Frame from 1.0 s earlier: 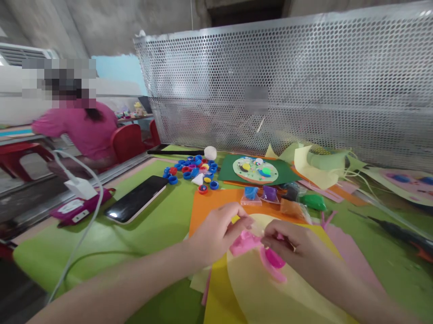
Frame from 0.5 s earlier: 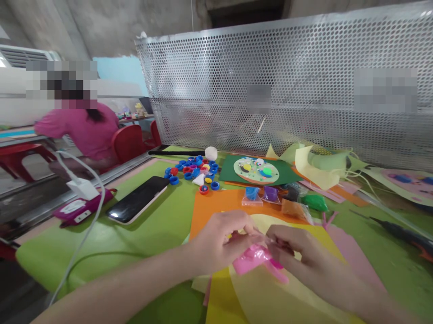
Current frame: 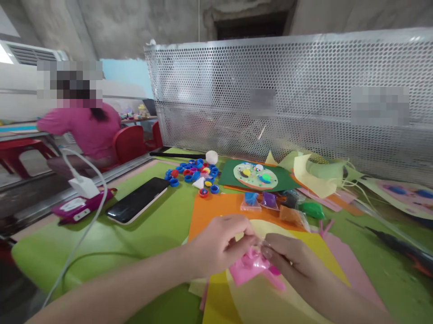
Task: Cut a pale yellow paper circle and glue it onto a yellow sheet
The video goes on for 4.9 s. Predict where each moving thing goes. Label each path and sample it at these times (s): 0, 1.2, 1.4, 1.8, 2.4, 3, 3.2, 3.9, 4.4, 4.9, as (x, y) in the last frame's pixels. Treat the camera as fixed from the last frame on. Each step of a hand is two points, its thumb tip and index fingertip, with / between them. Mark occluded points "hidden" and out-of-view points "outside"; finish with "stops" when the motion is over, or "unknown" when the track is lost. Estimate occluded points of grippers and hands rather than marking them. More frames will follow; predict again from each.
small plastic bag of pink clay: (248, 265) (260, 256) (256, 269) (263, 254) (247, 249) (229, 184) stops
small bit of pink clay: hidden hidden hidden hidden hidden hidden hidden (274, 228) (282, 222) (274, 224)
left hand: (254, 237)/(250, 248) (256, 245)/(263, 251) (258, 250)/(258, 263) (259, 245)/(267, 239) (243, 215)/(245, 220) (266, 256)/(280, 231) (265, 251)/(275, 226) (257, 232)/(250, 192) (256, 232)/(260, 218) (249, 225)/(255, 221)
right hand: (264, 247)/(282, 267) (277, 254)/(297, 280) (276, 262)/(303, 297) (282, 255)/(302, 284) (291, 243)/(291, 258) (266, 246)/(262, 210) (264, 249)/(255, 224) (277, 226)/(273, 233) (278, 214)/(279, 240) (275, 223)/(275, 228)

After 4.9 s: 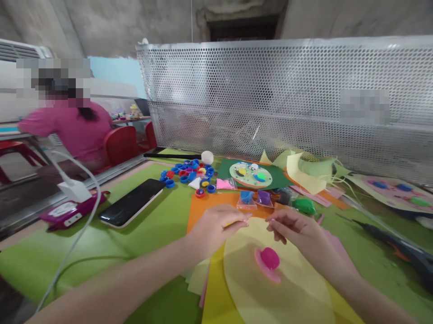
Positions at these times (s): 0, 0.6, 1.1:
small bit of pink clay: (246, 222) (236, 224) hidden
left hand: (245, 222)/(251, 219) (246, 229)/(244, 230) (247, 232)/(242, 236)
right hand: (270, 219)/(270, 225) (279, 229)/(284, 243) (277, 232)/(280, 244)

